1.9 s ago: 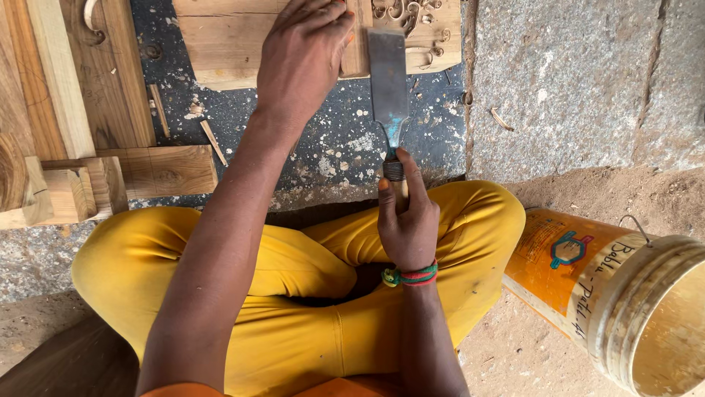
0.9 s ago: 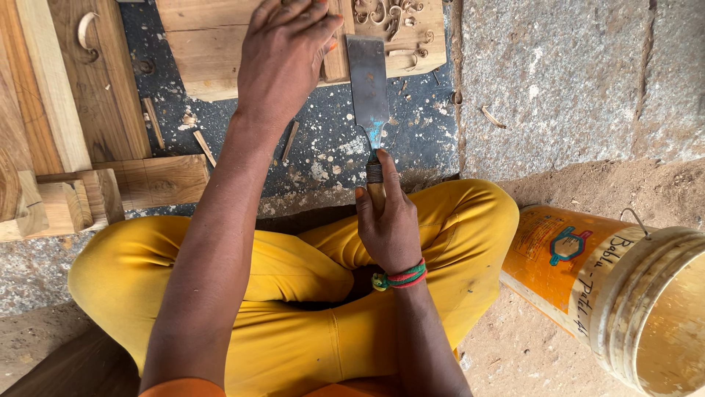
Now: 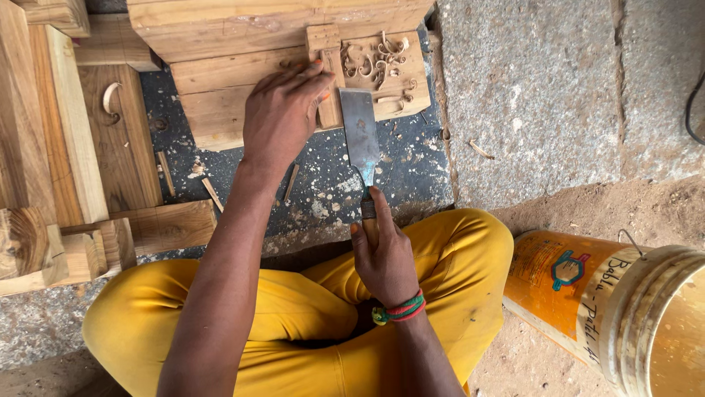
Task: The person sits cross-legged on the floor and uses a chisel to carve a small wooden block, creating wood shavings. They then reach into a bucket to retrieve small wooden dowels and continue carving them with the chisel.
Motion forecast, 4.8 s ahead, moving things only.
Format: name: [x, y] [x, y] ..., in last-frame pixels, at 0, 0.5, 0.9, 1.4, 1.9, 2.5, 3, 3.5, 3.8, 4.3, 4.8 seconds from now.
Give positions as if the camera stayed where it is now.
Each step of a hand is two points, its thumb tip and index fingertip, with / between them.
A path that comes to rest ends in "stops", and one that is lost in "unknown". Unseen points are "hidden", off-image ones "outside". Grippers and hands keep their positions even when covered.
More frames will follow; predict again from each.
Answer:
wide chisel with wooden handle: [366, 169] [365, 167] [359, 171] [357, 172] [359, 164] [356, 165] [357, 164] [358, 163] [348, 163] [344, 162] [342, 158]
thin wooden dowel: [327, 64] hidden hidden hidden hidden hidden [319, 55] [320, 51] stops
left hand: [318, 93]/[329, 81] [304, 88]/[326, 75] [312, 91]/[325, 80] [310, 101]/[323, 82] [312, 89]/[322, 70] [306, 92]/[320, 70] [310, 90]/[322, 70] [296, 90]/[323, 63] [302, 94]/[323, 59] [302, 91]/[319, 58] [301, 90]/[317, 55]
right hand: [356, 228]/[375, 190] [352, 227]/[375, 188] [353, 225]/[368, 188] [350, 228]/[368, 191] [352, 222]/[369, 185] [350, 219]/[368, 181] [350, 222]/[366, 184] [354, 219]/[367, 184] [346, 221]/[359, 185] [341, 218]/[352, 182] [339, 217]/[352, 183]

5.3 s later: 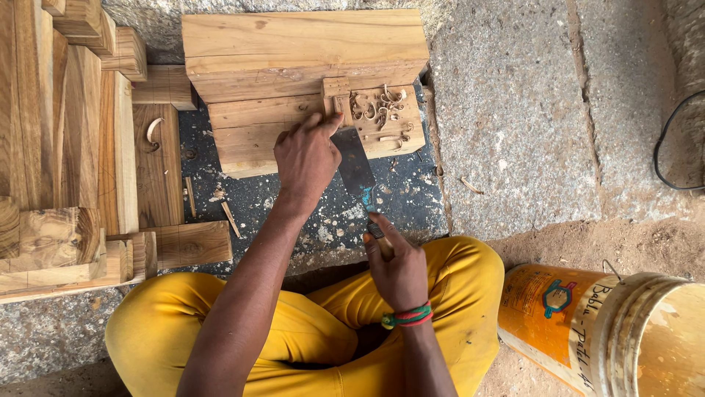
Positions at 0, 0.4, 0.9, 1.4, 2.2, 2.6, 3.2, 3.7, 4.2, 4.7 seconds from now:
wide chisel with wooden handle: [363, 193] [367, 190] [360, 192] [356, 170] [396, 203] [369, 198] [361, 168] [388, 177] [392, 197] [389, 196]
left hand: [322, 141]/[336, 116] [324, 141]/[336, 115] [325, 132]/[340, 116] [349, 160]/[347, 146] [321, 145]/[335, 121] [332, 146]/[343, 138] [351, 151]/[347, 135] [342, 129]/[348, 120] [347, 140]/[349, 129] [342, 144]/[343, 134]
right hand: [366, 238]/[373, 213] [372, 234]/[379, 210] [361, 236]/[369, 204] [353, 216]/[360, 187] [389, 252]/[404, 224] [370, 248]/[379, 217] [357, 215]/[366, 184] [378, 225]/[391, 198] [388, 241]/[399, 218] [387, 243]/[397, 219]

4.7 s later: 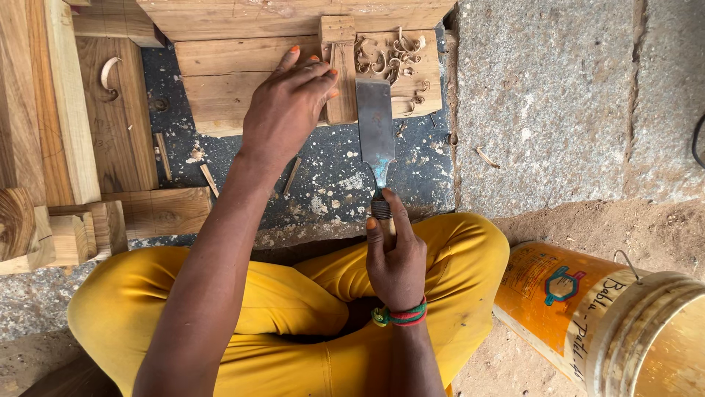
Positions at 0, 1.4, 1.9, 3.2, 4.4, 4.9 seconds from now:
wide chisel with wooden handle: [379, 165] [353, 156] [345, 121] [353, 137] [386, 171] [338, 146]
thin wooden dowel: [333, 58] [332, 52] hidden [334, 45] [318, 65] [308, 55]
left hand: [330, 93]/[332, 80] [320, 87]/[336, 61] [340, 89]/[337, 73] [339, 101]/[341, 92] [314, 46]/[322, 31] [303, 53]/[298, 23]
right hand: [371, 220]/[386, 192] [348, 216]/[363, 175] [333, 182]/[349, 139] [341, 195]/[352, 153] [370, 224]/[389, 197] [343, 205]/[351, 168]

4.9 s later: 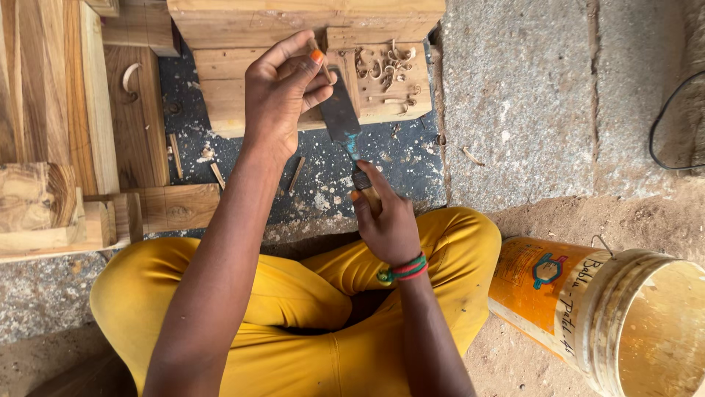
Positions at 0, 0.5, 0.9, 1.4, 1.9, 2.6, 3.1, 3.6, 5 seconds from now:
wide chisel with wooden handle: [349, 140] [363, 121] [382, 134] [402, 141] [415, 136] [400, 124] [385, 127] [408, 144] [403, 141]
small wooden block: [342, 68] [348, 67] [374, 84] [369, 87] [362, 75] [358, 72] [339, 71] [334, 86] [334, 86]
thin wooden dowel: [322, 62] [314, 62] [318, 68] [339, 107] hidden hidden hidden hidden hidden
left hand: [319, 59]/[312, 36] [317, 58]/[308, 33] [317, 65]/[314, 36] [346, 121]/[349, 111] [360, 123]/[365, 102] [340, 124]/[351, 102] [325, 117]/[331, 104] [350, 179]/[375, 149] [288, 180]/[276, 159]
right hand: [355, 194]/[361, 160] [378, 174]/[381, 139] [393, 187]/[398, 158] [398, 190]/[409, 165] [422, 184]/[422, 155] [398, 172]/[410, 144] [387, 176]/[398, 145] [405, 191]/[419, 165] [402, 191]/[416, 163]

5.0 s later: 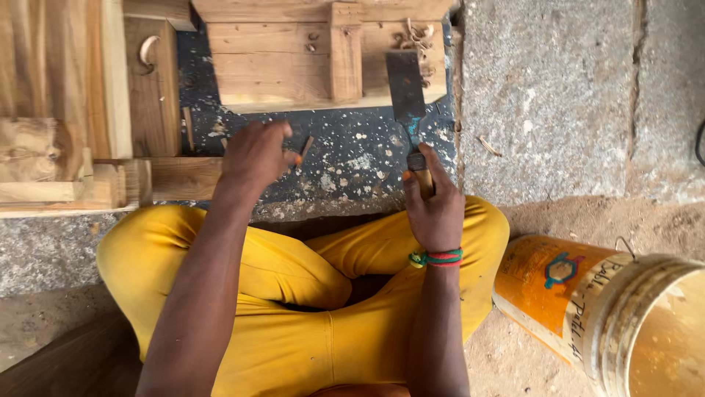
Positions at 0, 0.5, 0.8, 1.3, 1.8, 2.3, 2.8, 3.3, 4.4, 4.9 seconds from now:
wide chisel with wooden handle: [411, 125] [441, 140] [439, 172] [481, 189] [473, 149] [459, 161] [452, 157] [466, 153] [450, 151] [455, 158]
orange plastic bucket: [606, 309] [606, 309] [606, 309] [606, 309] [606, 309] [606, 309] [606, 309] [585, 344] [534, 275] [575, 282]
left hand: [296, 161]/[287, 140] [355, 301]/[361, 303] [340, 325]/[336, 323] [338, 336]/[337, 334] [329, 326]/[327, 328] [337, 333]/[335, 337] outside [506, 365]/[482, 351] [499, 288]/[547, 278] [569, 296]/[571, 286]
right hand: [407, 176]/[424, 148] [427, 186]/[445, 159] [430, 226]/[448, 188] [466, 255]/[487, 206] [456, 200]/[469, 164] [441, 221]/[456, 180] [429, 200]/[446, 169] [437, 202]/[462, 173] [418, 198]/[445, 168] [423, 210]/[447, 175]

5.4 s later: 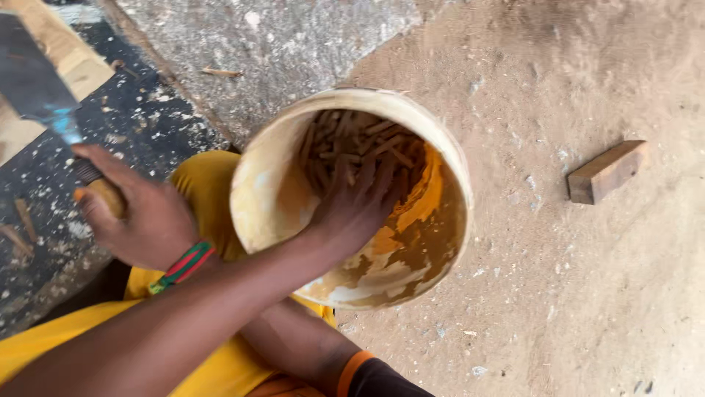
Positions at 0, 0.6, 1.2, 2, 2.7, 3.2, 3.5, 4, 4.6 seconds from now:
wide chisel with wooden handle: [61, 121] [75, 127] [70, 130] [99, 120] [115, 122] [195, 103] [216, 68] [204, 70] [189, 81]
orange plastic bucket: [352, 198] [390, 164] [383, 173] [375, 187] [428, 139] stops
handful of wooden dowels: hidden hidden hidden [408, 167] [568, 103] [137, 59] [176, 141] [191, 146] [191, 146]
left hand: [377, 212]/[399, 175] [395, 172]/[417, 124] [406, 155]/[410, 137] [409, 161]/[426, 152] [550, 134]/[563, 79] [43, 72]/[5, 13] [170, 148]/[152, 129] [153, 149]/[155, 142] [163, 186]/[158, 172]
right hand: [85, 204]/[84, 155] [99, 203]/[94, 150] [95, 205]/[94, 155] [120, 188]/[121, 146] [138, 185]/[135, 142] [191, 143]/[204, 103] [206, 126]/[233, 86] [203, 125]/[226, 84] [193, 135]/[213, 92]

